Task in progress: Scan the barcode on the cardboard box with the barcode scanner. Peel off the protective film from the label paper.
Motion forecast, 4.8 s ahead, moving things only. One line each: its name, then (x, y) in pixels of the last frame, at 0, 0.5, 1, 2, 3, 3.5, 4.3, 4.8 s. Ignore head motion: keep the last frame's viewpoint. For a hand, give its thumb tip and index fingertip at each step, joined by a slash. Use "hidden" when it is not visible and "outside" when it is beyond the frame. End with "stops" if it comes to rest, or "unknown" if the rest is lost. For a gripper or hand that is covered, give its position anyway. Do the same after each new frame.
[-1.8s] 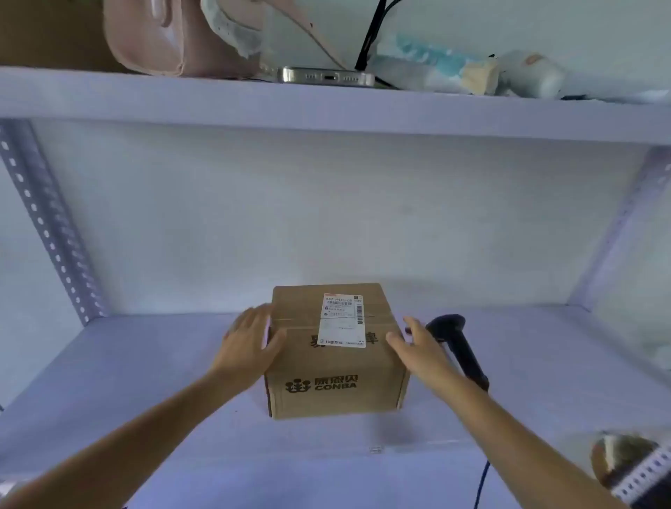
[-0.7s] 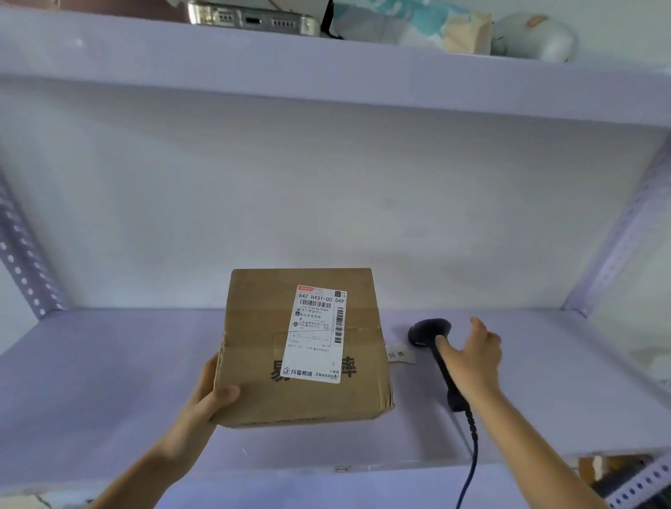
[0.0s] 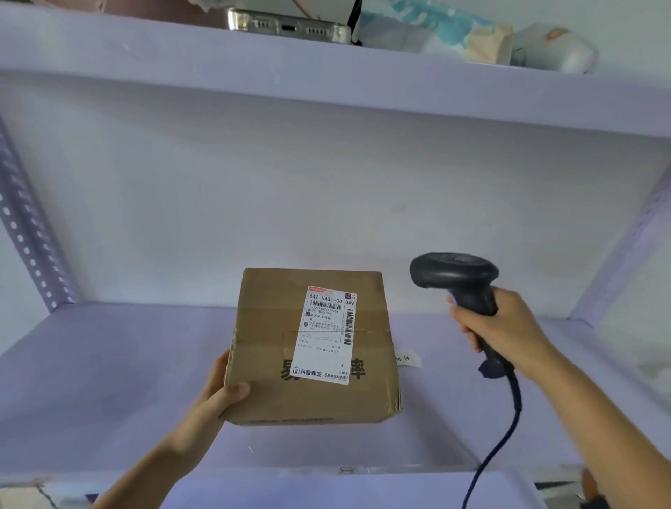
black barcode scanner: (471, 299) (404, 330) (391, 331) (459, 331) (446, 353) stops
right hand: (453, 310)/(455, 315) (424, 348)/(418, 357) (418, 345)/(419, 356) (452, 335)/(461, 330) (444, 358)/(448, 359) (404, 346)/(397, 333) (396, 354)/(399, 364) (413, 351)/(401, 359)

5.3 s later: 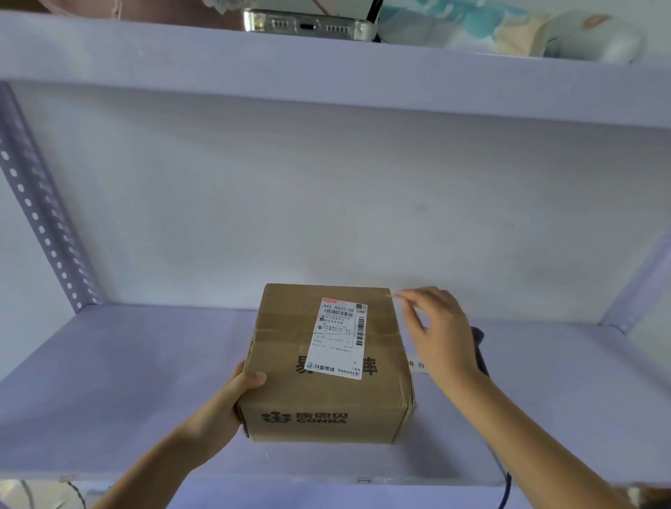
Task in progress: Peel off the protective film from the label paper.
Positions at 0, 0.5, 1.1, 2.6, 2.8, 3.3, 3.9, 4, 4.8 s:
small white label with Chinese characters: (398, 296) (329, 335) (319, 339) (322, 377) (322, 371) (322, 359) (319, 354) (318, 353) (324, 372)
left hand: (266, 378)/(279, 356) (271, 362)/(262, 338) (302, 359)/(315, 369) (308, 364)/(315, 378) (317, 360)/(317, 379) (318, 366)/(322, 373) (314, 365)/(323, 371) (318, 362)/(322, 375) (292, 366)/(296, 383)
right hand: (406, 304)/(400, 298) (350, 329)/(343, 328) (329, 333)/(317, 335) (316, 367)/(313, 360) (324, 363)/(317, 358) (334, 358)/(327, 350) (333, 356)/(327, 346) (327, 357)/(323, 348) (319, 353)/(310, 360)

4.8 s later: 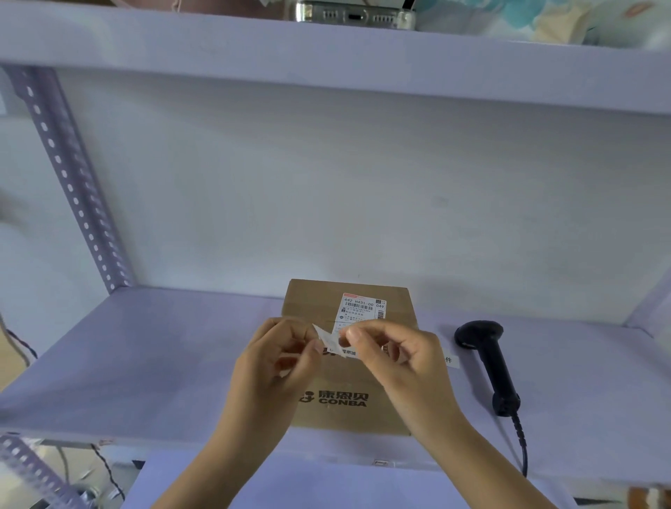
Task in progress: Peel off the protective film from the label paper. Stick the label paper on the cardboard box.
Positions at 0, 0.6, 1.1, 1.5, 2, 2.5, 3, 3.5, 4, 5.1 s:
small white label with Chinese characters: (350, 352) (349, 306) (351, 314) (348, 320) (345, 332) (357, 318) (353, 278) (349, 283) stops
white label backing film: (326, 338) (296, 325) (216, 400) (227, 396) stops
left hand: (320, 345)/(325, 359) (270, 335)/(277, 339) (212, 387)/(212, 394) (199, 358)/(203, 359) (331, 324)/(353, 336) (331, 321)/(335, 328) (331, 274)/(328, 283) (330, 280)/(325, 287) (328, 284)/(321, 291) (323, 306)/(306, 284)
right hand: (346, 334)/(337, 339) (376, 297)/(372, 316) (379, 306)/(370, 316) (377, 310)/(368, 314) (355, 328)/(357, 338) (381, 316)/(379, 307) (374, 276)/(376, 293) (364, 276)/(369, 292) (366, 281)/(370, 292) (368, 305)/(385, 277)

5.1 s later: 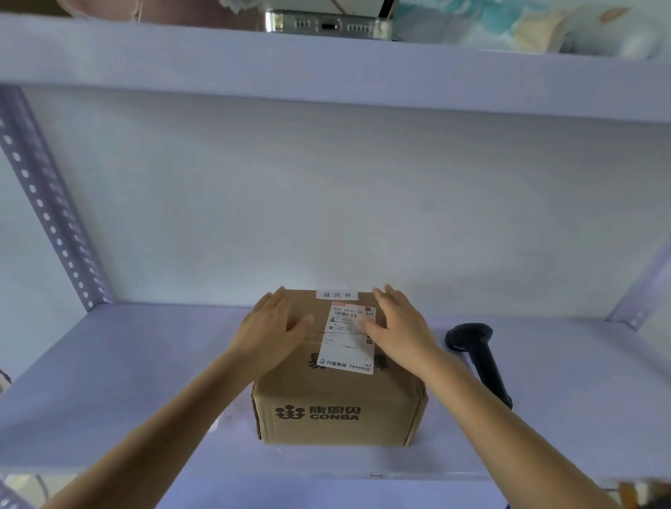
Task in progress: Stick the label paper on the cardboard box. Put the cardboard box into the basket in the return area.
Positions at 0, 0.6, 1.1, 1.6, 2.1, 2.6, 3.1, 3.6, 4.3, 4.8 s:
brown cardboard box: (338, 366) (338, 367) (341, 362) (451, 468) outside outside hidden outside outside outside
small white label with Chinese characters: (337, 295) (338, 296) (342, 284) (474, 377) outside hidden hidden outside outside outside
left hand: (311, 317)/(293, 294) (321, 405)/(289, 313) (320, 476)/(275, 323) outside/(362, 405) outside/(652, 495) unknown

